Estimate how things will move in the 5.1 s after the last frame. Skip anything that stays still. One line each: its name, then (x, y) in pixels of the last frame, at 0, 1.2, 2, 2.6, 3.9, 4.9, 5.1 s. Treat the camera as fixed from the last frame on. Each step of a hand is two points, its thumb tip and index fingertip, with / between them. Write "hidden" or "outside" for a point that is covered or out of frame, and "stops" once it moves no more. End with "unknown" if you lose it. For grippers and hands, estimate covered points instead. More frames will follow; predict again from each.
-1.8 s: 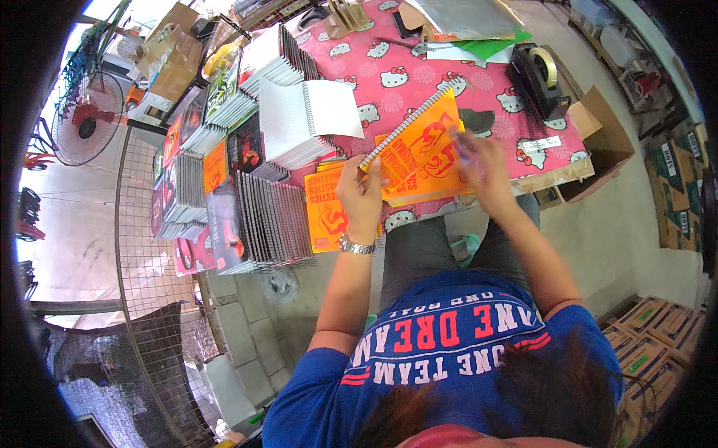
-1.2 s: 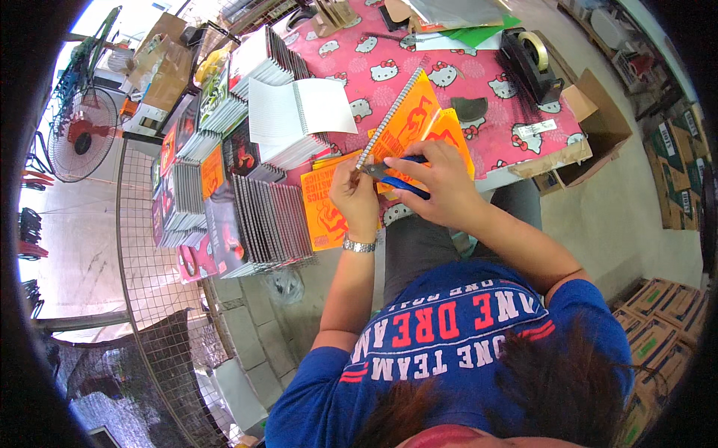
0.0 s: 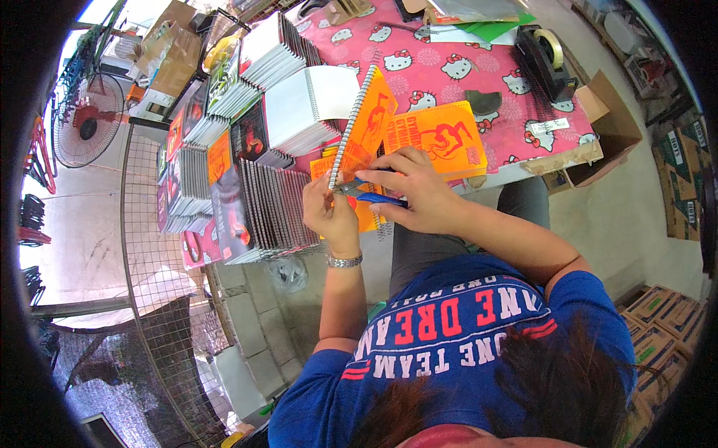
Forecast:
blue-handled pliers: (368, 194) (526, 158) stops
dark green rubber pad: (484, 102) (484, 102) (484, 102) (484, 102) (484, 102) (483, 153) (486, 156)
orange gymnastics notebook: (366, 125) (351, 183) (359, 170) stops
orange gymnastics notebook: (435, 141) (435, 141) (433, 139) (427, 136) (425, 141) (415, 154) (413, 155)
black spiral binding coil: hidden hidden (496, 91) (502, 150) (484, 162) (510, 192) (506, 187)
left hand: (335, 183)/(333, 171) (326, 220)/(319, 219) (426, 105)/(425, 95) (443, 143)/(442, 131) (445, 148)/(445, 136) (439, 170)/(425, 150) (435, 171)/(424, 150)
right hand: (378, 208)/(364, 175) (509, 90)/(517, 80) (515, 85)/(509, 71) (479, 144)/(472, 132) (465, 123)/(457, 109) (483, 165)/(455, 146) (485, 170)/(448, 144)

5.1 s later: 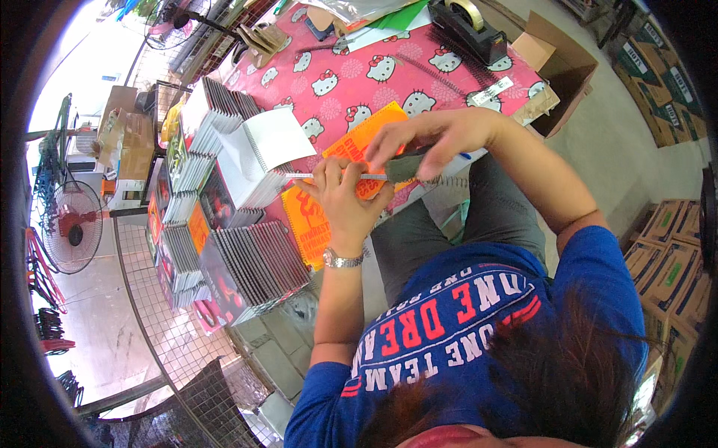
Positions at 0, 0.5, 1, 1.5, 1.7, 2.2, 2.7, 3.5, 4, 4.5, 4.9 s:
blue-handled pliers: (462, 156) (462, 156) (462, 156) (462, 156) (462, 156) (462, 156) (462, 156) (353, 164) (342, 195) (449, 131) (449, 131)
dark green rubber pad: (405, 168) (389, 151) (381, 149) (346, 148) (344, 144) (328, 149) (370, 114) (427, 72) stops
orange gymnastics notebook: (352, 181) (355, 180) (351, 175) (353, 168) (354, 165) (354, 153) (349, 145) (345, 131) (328, 144) (321, 216) (304, 209)
orange gymnastics notebook: (361, 143) (361, 143) (361, 143) (361, 143) (361, 143) (361, 143) (361, 143) (361, 143) (361, 143) (361, 143) (379, 149)
black spiral binding coil: (449, 183) (427, 177) (413, 171) (401, 156) (393, 154) (371, 147) (359, 135) (334, 123) (324, 133) (343, 218) hidden
left hand: (383, 186)/(363, 171) (383, 185)/(364, 170) (384, 178)/(357, 168) (354, 171)/(330, 162) (354, 171)/(328, 161) (328, 170)/(309, 165) (320, 163)/(309, 160) (319, 168)/(312, 163) (302, 185)/(296, 179) (314, 163)/(313, 155) (367, 122)/(368, 115)
right hand: (418, 176)/(377, 161) (403, 170)/(380, 166) (390, 162)/(368, 163) (351, 153)/(329, 155) (348, 154)/(325, 157) (330, 153)/(315, 158) (356, 118)/(352, 109) (381, 177)/(367, 139) (368, 199)/(357, 176) (446, 90)/(447, 84) (445, 58)/(444, 52)

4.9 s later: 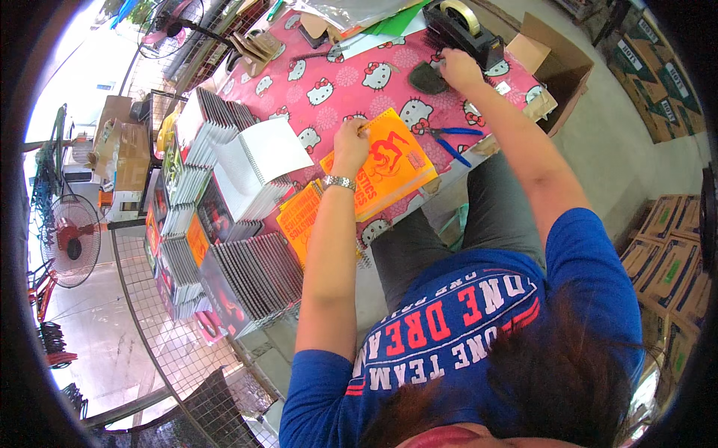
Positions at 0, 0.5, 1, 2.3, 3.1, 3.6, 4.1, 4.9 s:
dark green rubber pad: (426, 78) (426, 78) (426, 78) (429, 84) (418, 149) (397, 143) hidden hidden
orange gymnastics notebook: (381, 160) (373, 174) (381, 155) (381, 170) (371, 178) (371, 174) (372, 171) (369, 163)
black spiral binding coil: (435, 56) (437, 133) (441, 139) (440, 171) (437, 174) (436, 171) (406, 173) (386, 163)
left hand: (368, 130)/(368, 122) (361, 166)/(363, 156) (388, 148)/(378, 142) (389, 174)/(370, 159) (394, 179)/(374, 164) (393, 179)/(369, 163) (370, 177)/(344, 165) (346, 175)/(322, 168)
right hand: (445, 64)/(444, 57) (437, 137)/(422, 122) (419, 137)/(408, 125) (423, 93)/(421, 73) (416, 141)/(396, 159) (395, 157)/(393, 159) (349, 157)/(352, 163) (339, 156)/(340, 161)

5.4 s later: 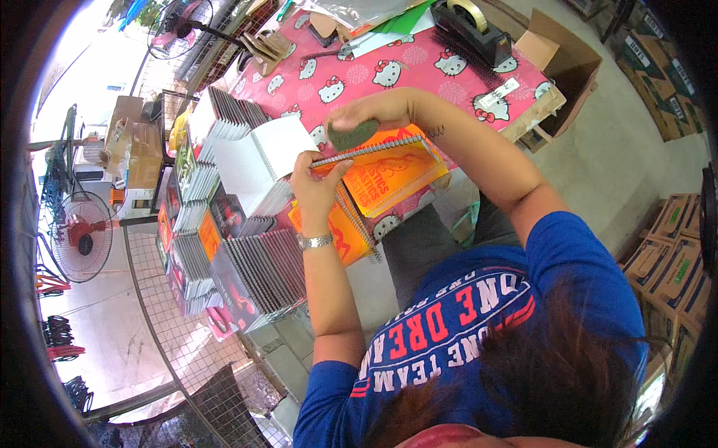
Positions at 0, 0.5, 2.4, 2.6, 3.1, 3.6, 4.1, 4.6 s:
blue-handled pliers: hidden (454, 135) (467, 147) stops
dark green rubber pad: (352, 133) (432, 90) stops
orange gymnastics notebook: (375, 150) (367, 139) (311, 217) stops
orange gymnastics notebook: (396, 172) (396, 172) (393, 156) (377, 137) (376, 154) (374, 154) (366, 158) (374, 153)
black spiral binding coil: (378, 147) (347, 122) (363, 225) (363, 225) hidden hidden hidden hidden
black spiral binding coil: hidden hidden (453, 46) (449, 52) (450, 142) (443, 149) (441, 142) (443, 136)
left hand: (342, 161)/(324, 162) (326, 166)/(322, 162) (373, 132)/(371, 123) (354, 138)/(354, 125) (389, 157)/(376, 149) (394, 155)/(379, 149) (402, 153)/(388, 143) (401, 149)/(399, 131)
right hand: (337, 144)/(337, 148) (459, 141)/(461, 108) (465, 53)/(462, 46) (456, 63)/(441, 46) (422, 143)/(407, 135) (426, 152)/(406, 142) (422, 146)/(403, 125) (428, 140)/(416, 122)

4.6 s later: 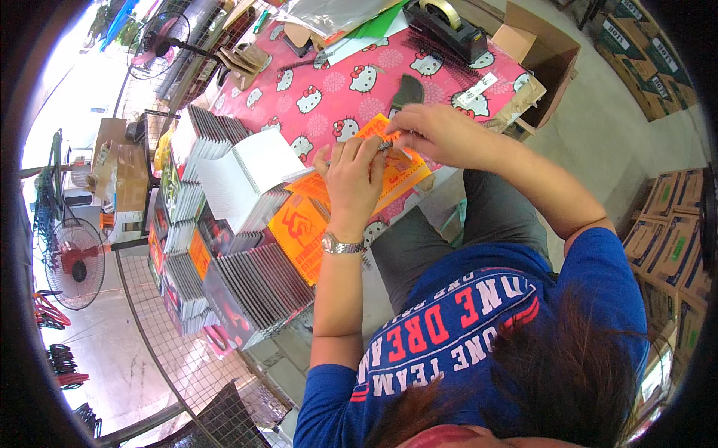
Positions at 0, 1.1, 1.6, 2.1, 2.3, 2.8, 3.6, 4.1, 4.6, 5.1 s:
blue-handled pliers: (444, 148) (444, 148) (444, 148) (444, 148) (444, 148) (444, 148) (444, 148) (440, 143) (437, 139) (335, 203)
dark green rubber pad: (408, 92) (393, 162) (391, 166) (370, 155) (364, 155) (364, 149) (341, 150) (329, 144) (401, 96) (401, 96)
orange gymnastics notebook: (350, 164) (356, 184) (349, 189) (340, 183) (342, 179) (358, 168) (344, 171) (349, 162) (301, 169) (319, 166)
black spiral binding coil: (421, 139) (443, 175) (431, 187) (416, 177) (411, 172) (402, 166) (370, 163) (364, 156) (302, 142) (319, 143)
left hand: (380, 155)/(376, 138) (372, 186)/(351, 177) (379, 190)/(353, 178) (358, 180)/(332, 169) (351, 179)/(329, 170) (363, 174)/(341, 163) (338, 173)/(317, 162) (331, 175)/(317, 167) (308, 180)/(308, 180) (314, 176)/(308, 172)
right hand: (405, 145)/(391, 127) (419, 173)/(379, 169) (416, 180)/(382, 172) (386, 161)/(359, 161) (381, 160)/(356, 163) (384, 156)/(357, 158) (352, 153)/(328, 155) (341, 145)/(316, 149) (435, 141)/(430, 114) (366, 209)/(347, 171)

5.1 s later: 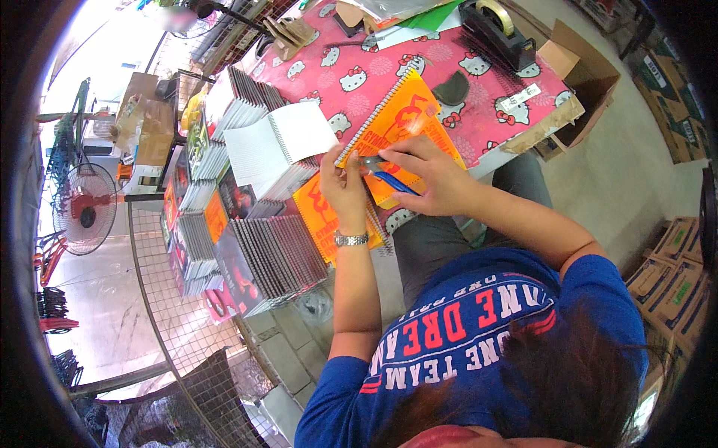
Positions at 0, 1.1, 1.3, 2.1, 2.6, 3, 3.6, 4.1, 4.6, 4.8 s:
blue-handled pliers: (388, 172) (488, 120) (502, 129) stops
orange gymnastics notebook: (393, 125) (349, 205) (341, 210) stops
stack of unbound orange notebooks: (415, 162) (415, 162) (415, 162) (427, 175) (428, 168) (453, 202) (427, 179) (442, 163) stops
orange gymnastics notebook: hidden hidden hidden hidden hidden hidden hidden (434, 155) (405, 151) (404, 147)
black spiral binding coil: (375, 114) (360, 210) (363, 210) (363, 210) (363, 210) (363, 210) (363, 210) hidden hidden hidden
black spiral binding coil: hidden hidden hidden hidden hidden hidden hidden (482, 52) (480, 53) (487, 66)
left hand: (351, 152)/(346, 147) (333, 163)/(323, 153) (373, 126)/(364, 117) (417, 204)/(420, 191) (430, 242)/(432, 241) (413, 217)/(419, 217) (429, 226)/(458, 234) (418, 134)/(412, 123) (400, 151)/(401, 138) (412, 150)/(406, 139)
right hand: (401, 193)/(388, 152) (486, 135)/(489, 118) (456, 176)/(454, 189) (445, 150)/(428, 134) (436, 144)/(431, 142) (480, 206)/(468, 197) (436, 162)/(422, 155) (476, 69)/(483, 61) (485, 68)/(479, 56) (491, 78)/(477, 70)

